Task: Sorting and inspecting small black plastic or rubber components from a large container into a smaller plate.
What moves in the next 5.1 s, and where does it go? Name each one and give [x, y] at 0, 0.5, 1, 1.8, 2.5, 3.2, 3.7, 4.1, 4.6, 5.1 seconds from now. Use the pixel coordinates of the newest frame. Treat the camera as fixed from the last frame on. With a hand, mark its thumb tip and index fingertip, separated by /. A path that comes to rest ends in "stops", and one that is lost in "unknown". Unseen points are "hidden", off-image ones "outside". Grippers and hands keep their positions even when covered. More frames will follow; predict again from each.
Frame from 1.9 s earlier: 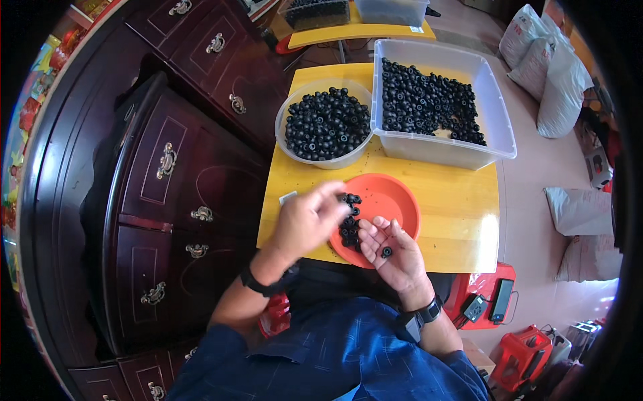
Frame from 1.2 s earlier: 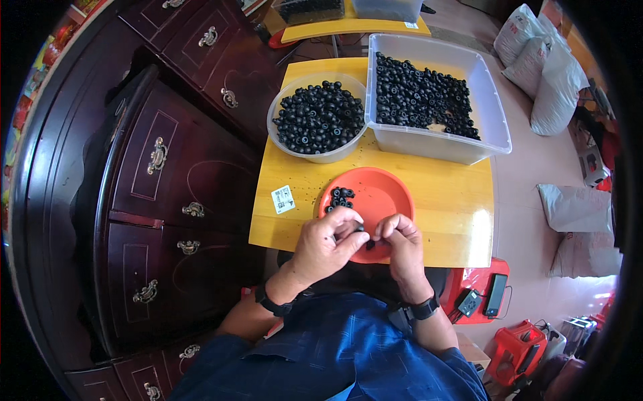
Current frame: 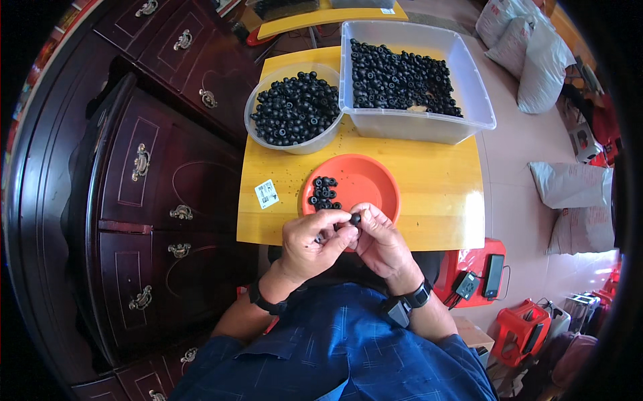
small trimming knife: [327, 235] [347, 218] [345, 222] [309, 165] [307, 199] [311, 201] [312, 203] [311, 206] [323, 214] [326, 218]
small black cap: [356, 219] [354, 224] [353, 221] [313, 160] hidden hidden hidden hidden hidden hidden
handful of black caps: hidden hidden hidden [331, 224] [326, 225] [335, 230] [341, 233] [377, 226] [368, 228] [365, 238]
left hand: [353, 228]/[348, 219] [363, 237]/[338, 222] [363, 234]/[337, 225] [317, 175]/[301, 177] [314, 209]/[304, 216] [317, 210]/[305, 219] [318, 212]/[306, 221] [319, 214]/[303, 224] [328, 221]/[321, 212] [333, 228]/[326, 213]
right hand: [368, 210]/[352, 211] [365, 210]/[351, 215] [364, 209]/[349, 215] [359, 220]/[360, 208] [331, 240]/[328, 217] [334, 253]/[343, 242] [342, 228]/[353, 225] [390, 198]/[367, 201] [376, 207]/[357, 204] [372, 211]/[351, 206]

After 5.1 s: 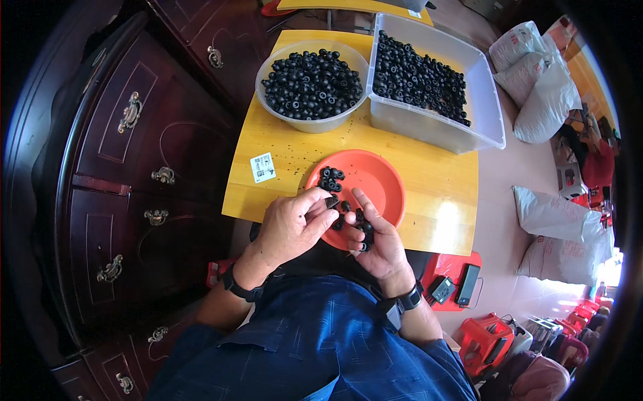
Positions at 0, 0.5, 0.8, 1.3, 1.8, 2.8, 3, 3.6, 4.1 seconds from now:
small trimming knife: [329, 204] [353, 226] [354, 219] [333, 199] [351, 218] [352, 222] [344, 222] [355, 227] [364, 232]
handful of black caps: [364, 230] [358, 243] [357, 241] [366, 243] [367, 245] [366, 244] [366, 242] [364, 236] [368, 222]
small black cap: hidden hidden [353, 216] [356, 221] [357, 225] [357, 220] [358, 220] [334, 151] hidden
left hand: [334, 215]/[329, 198] [346, 225]/[355, 210] [348, 220]/[353, 208] [353, 222]/[347, 221] [364, 235]/[341, 221] [362, 237]/[336, 229] [355, 227]/[345, 213] [336, 162]/[331, 146] [359, 237]/[364, 221]
right hand: [373, 204]/[352, 195] [368, 204]/[346, 208] [366, 205]/[347, 210] [370, 213]/[358, 216] [370, 210]/[363, 222] [367, 210]/[360, 218] [372, 210]/[362, 219] [375, 204]/[355, 210] [378, 196]/[353, 191]

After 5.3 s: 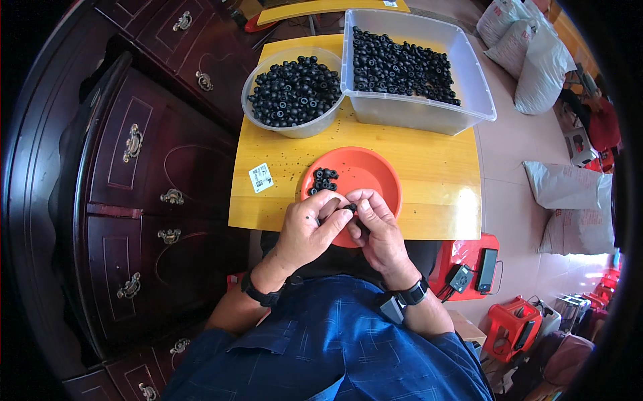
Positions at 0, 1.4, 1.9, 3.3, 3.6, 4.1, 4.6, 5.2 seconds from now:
small trimming knife: [328, 217] [347, 210] [336, 214] [360, 227] [344, 211] [349, 228] [345, 236] [347, 218]
small black cap: hidden hidden hidden hidden [355, 208] [357, 212] [359, 215] [354, 224]
left hand: [344, 211]/[345, 207] [360, 220]/[335, 214] [354, 218]/[349, 202] [352, 228]/[355, 214] [342, 215]/[343, 205] [349, 223]/[354, 201] [355, 219]/[361, 204] [360, 238]/[338, 218]
right hand: [363, 199]/[351, 198] [363, 203]/[356, 210] [361, 203]/[356, 208] [371, 194]/[346, 189] [372, 201]/[355, 196] [368, 204]/[357, 205] [369, 211]/[354, 207] [367, 217]/[356, 212]

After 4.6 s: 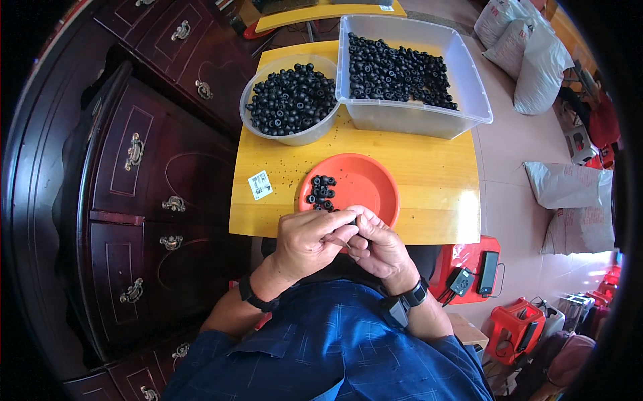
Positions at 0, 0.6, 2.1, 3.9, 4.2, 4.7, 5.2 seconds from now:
small trimming knife: [342, 242] [344, 223] hidden [329, 220] [341, 216] stops
small black cap: [356, 221] [350, 229] [293, 122] hidden hidden hidden hidden
left hand: [352, 225]/[357, 209] [357, 243]/[335, 223] [303, 135]/[293, 116] [344, 220]/[348, 202] [350, 228]/[333, 213] [356, 230]/[330, 217] [357, 231]/[334, 219]
right hand: [366, 216]/[351, 213] [364, 223]/[353, 218] [377, 201]/[353, 201] [362, 211]/[349, 210] stops

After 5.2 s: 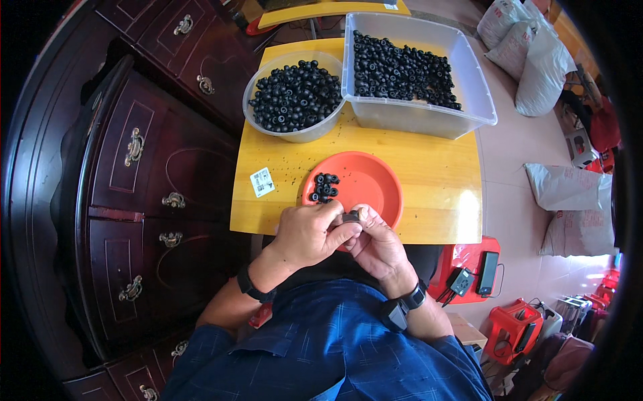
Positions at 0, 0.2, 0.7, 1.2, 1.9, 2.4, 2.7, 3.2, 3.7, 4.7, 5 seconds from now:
small trimming knife: [348, 218] [341, 217] [295, 134] [352, 230] [337, 226] [345, 217] [346, 218] [346, 222] [333, 227] [305, 197] [305, 197]
left hand: [361, 230]/[338, 218] [355, 223]/[342, 211] [310, 149]/[294, 122] [348, 235]/[355, 215] [348, 223]/[344, 215] [359, 237]/[332, 221] [360, 237]/[332, 221] [360, 237]/[332, 224] [354, 235]/[350, 213] [311, 205]/[302, 192] [311, 204]/[304, 192]
right hand: [365, 211]/[357, 215] [364, 211]/[356, 211] [368, 209]/[353, 201] [353, 219]/[340, 199] [370, 213]/[356, 205] [365, 216]/[354, 214] [363, 217]/[354, 216] [363, 219]/[359, 221] [356, 217]/[346, 216] [334, 229]/[334, 202] [329, 238]/[326, 217]

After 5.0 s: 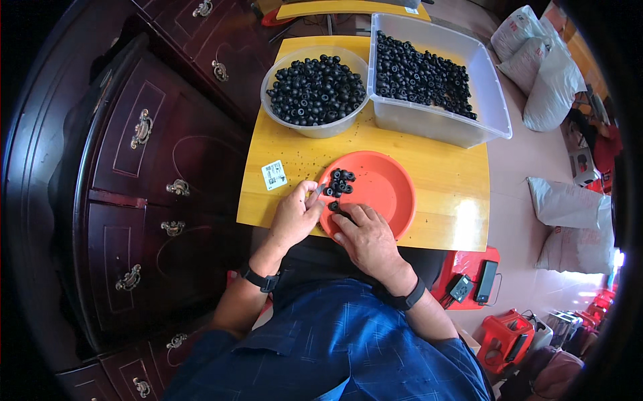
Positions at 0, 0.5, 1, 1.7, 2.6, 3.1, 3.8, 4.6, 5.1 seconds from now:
small trimming knife: [315, 193] [317, 193] [318, 197] [317, 204] [353, 223] [373, 228] [342, 218] [350, 221] [361, 210]
handful of black caps: [338, 210] [353, 219] [370, 229] [389, 207] [408, 217] [383, 223] [380, 235] [381, 239] hidden
small black cap: hidden hidden hidden hidden [345, 213] [374, 218] [368, 209] [369, 214] [369, 218]
left hand: [321, 201]/[314, 188] [323, 201]/[317, 189] [323, 204]/[317, 191] [325, 211]/[320, 196] [344, 226]/[341, 216] [369, 228]/[370, 214] [361, 213]/[358, 207] [365, 222]/[354, 219] [368, 226]/[348, 218]
right hand: [339, 236]/[337, 215] [345, 242]/[354, 237] [365, 214]/[365, 224] [395, 180]/[381, 195] [424, 193]/[408, 191] [392, 197]/[368, 192] [383, 204]/[369, 209] [380, 208]/[368, 207] [379, 210]/[367, 208]

